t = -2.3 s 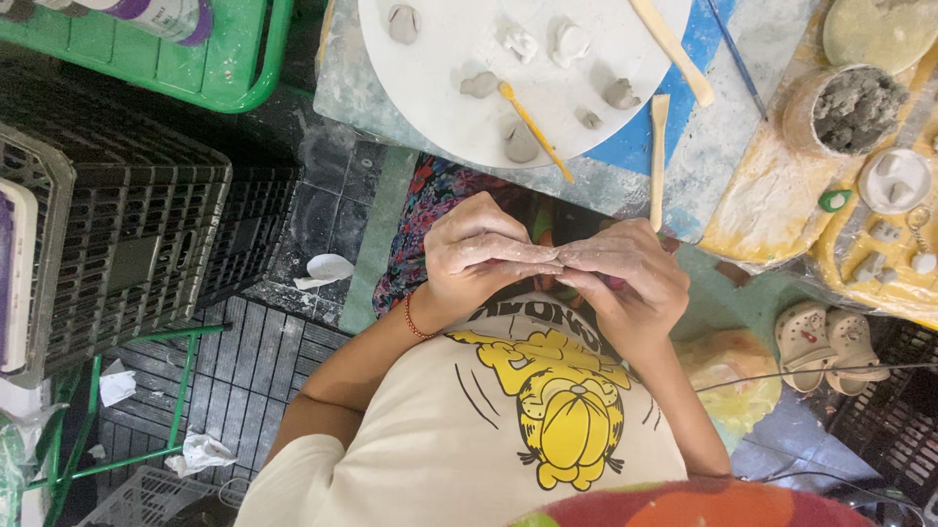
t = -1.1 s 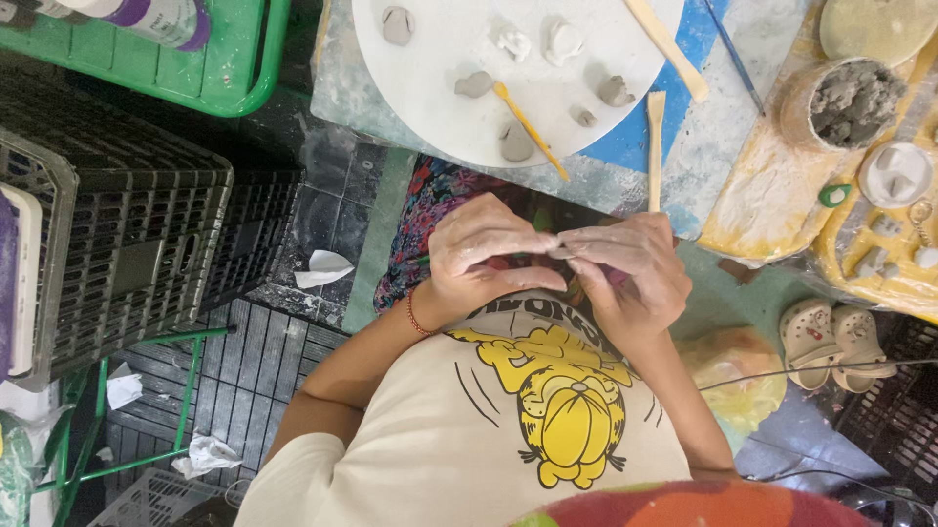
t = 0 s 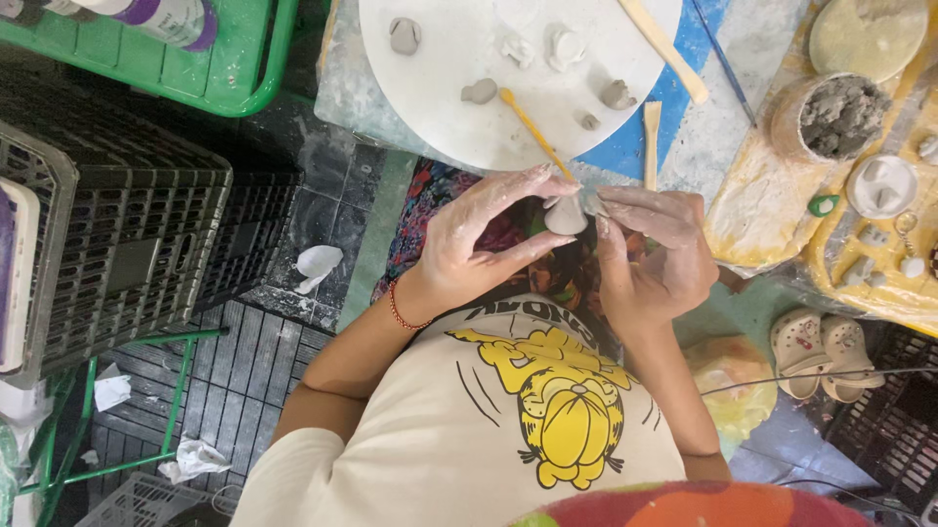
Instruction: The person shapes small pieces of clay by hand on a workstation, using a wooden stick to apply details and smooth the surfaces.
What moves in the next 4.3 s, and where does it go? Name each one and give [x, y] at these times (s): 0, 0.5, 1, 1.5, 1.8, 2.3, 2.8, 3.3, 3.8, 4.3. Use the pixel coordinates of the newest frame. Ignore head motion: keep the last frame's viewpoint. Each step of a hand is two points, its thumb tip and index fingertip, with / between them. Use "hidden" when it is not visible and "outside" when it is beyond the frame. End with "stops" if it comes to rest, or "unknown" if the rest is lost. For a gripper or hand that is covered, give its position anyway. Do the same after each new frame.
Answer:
small gray clay bit: [592, 205] [594, 215] [601, 226] [602, 231] [615, 225] [611, 233] [607, 241] [588, 259] [594, 248] [601, 237]
cone-shaped gray clay figure: [564, 217] [571, 229] [578, 237] [572, 225] [569, 217] [511, 142] stops
left hand: [564, 243]/[545, 166] [570, 257]/[561, 178] [571, 266]/[588, 191] [574, 253]/[594, 214] [564, 244]/[581, 182] [514, 169]/[510, 97] [588, 265]/[602, 230] [579, 271]/[586, 249] [576, 257]/[603, 239] [582, 244]/[598, 228]
right hand: [604, 208]/[623, 212] [602, 220]/[619, 220] [625, 235]/[629, 222] [602, 240]/[626, 226] [625, 225]/[635, 226] [626, 224]/[635, 220] [625, 236]/[617, 233] [606, 273]/[604, 250] [607, 251]/[616, 240] [612, 246]/[612, 233]

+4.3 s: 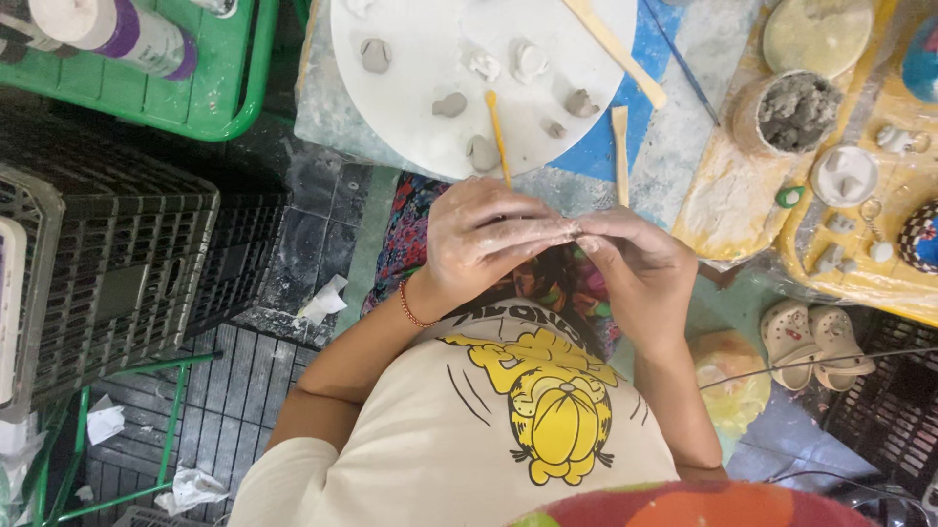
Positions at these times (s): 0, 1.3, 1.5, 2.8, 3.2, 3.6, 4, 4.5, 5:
small gray clay bit: [573, 233] hidden hidden hidden hidden [538, 217] hidden hidden hidden
left hand: [554, 241]/[566, 224] [576, 244]/[594, 222] [574, 247]/[595, 225] [478, 116]/[601, 72] [492, 107]/[605, 66] [520, 120]/[613, 104] [514, 136]/[617, 134] [515, 138]/[622, 137] [488, 138]/[606, 124]
right hand: [587, 241]/[585, 228] [597, 254]/[590, 238] [593, 252]/[594, 238] [530, 335]/[551, 249] [523, 320]/[540, 229] [630, 244]/[666, 206] [562, 239]/[565, 198] [561, 244]/[557, 214] [569, 243]/[564, 216]

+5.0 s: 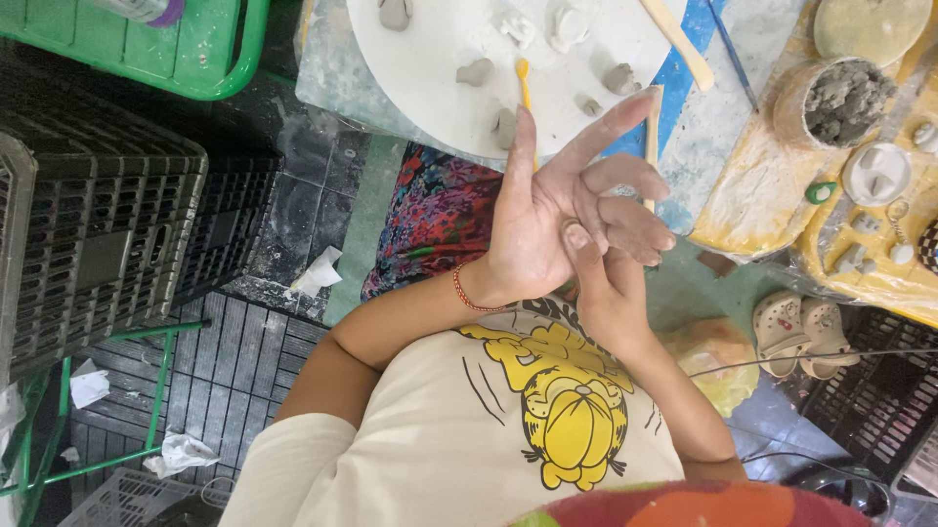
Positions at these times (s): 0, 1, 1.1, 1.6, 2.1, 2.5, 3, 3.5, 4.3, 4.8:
small gray clay bit: hidden hidden hidden [557, 226] [587, 244] [637, 266] [619, 284] [616, 305] [623, 284] [618, 292]
left hand: [511, 121]/[640, 115] [472, 130]/[644, 119] [468, 135]/[653, 132] [457, 119]/[616, 57] [562, 157]/[637, 111] [614, 268]/[634, 251] [605, 298]/[615, 267] [606, 324]/[624, 288] [594, 289]/[623, 269] [604, 302]/[628, 277]
right hand: [581, 236]/[576, 206] [577, 243]/[579, 202] [572, 238]/[572, 212] [576, 256]/[649, 208] [582, 247]/[606, 239] [625, 250]/[651, 247] [616, 300]/[641, 299] [624, 299]/[657, 313] [600, 281]/[630, 273] [599, 296]/[624, 281]

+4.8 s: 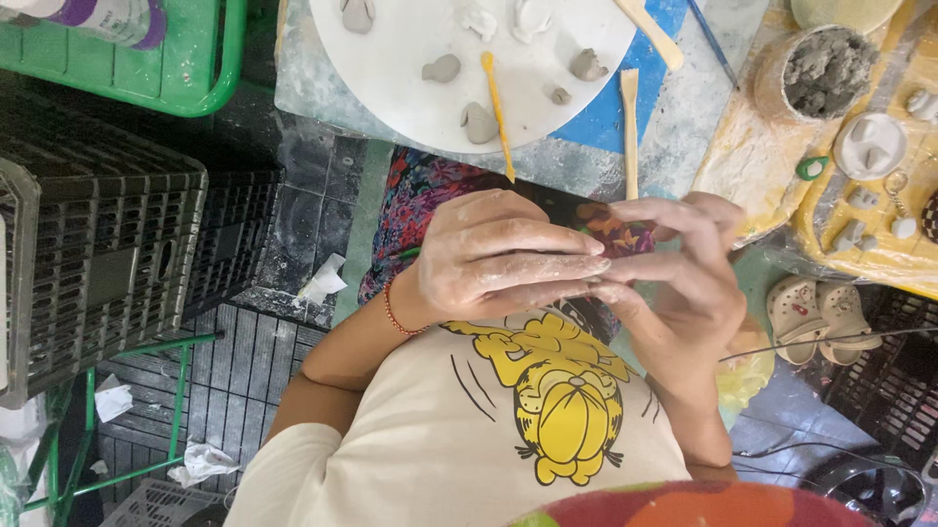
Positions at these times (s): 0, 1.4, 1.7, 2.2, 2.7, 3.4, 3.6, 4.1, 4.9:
small gray clay bit: [598, 278] hidden hidden [579, 243] [580, 238] stops
left hand: [583, 290]/[600, 261] [573, 268]/[586, 241] [568, 257]/[581, 236] [565, 257]/[578, 236] [566, 250]/[576, 234] [570, 249]/[578, 231] [583, 257]/[581, 234] [565, 244]/[580, 221] [566, 246]/[581, 224]
right hand: [583, 284]/[607, 267] [573, 271]/[571, 254] [573, 260]/[577, 243] [579, 253]/[582, 236] [581, 256]/[583, 237] [600, 240]/[609, 247] [598, 248]/[609, 243] [587, 248]/[602, 236] [584, 239]/[599, 245]

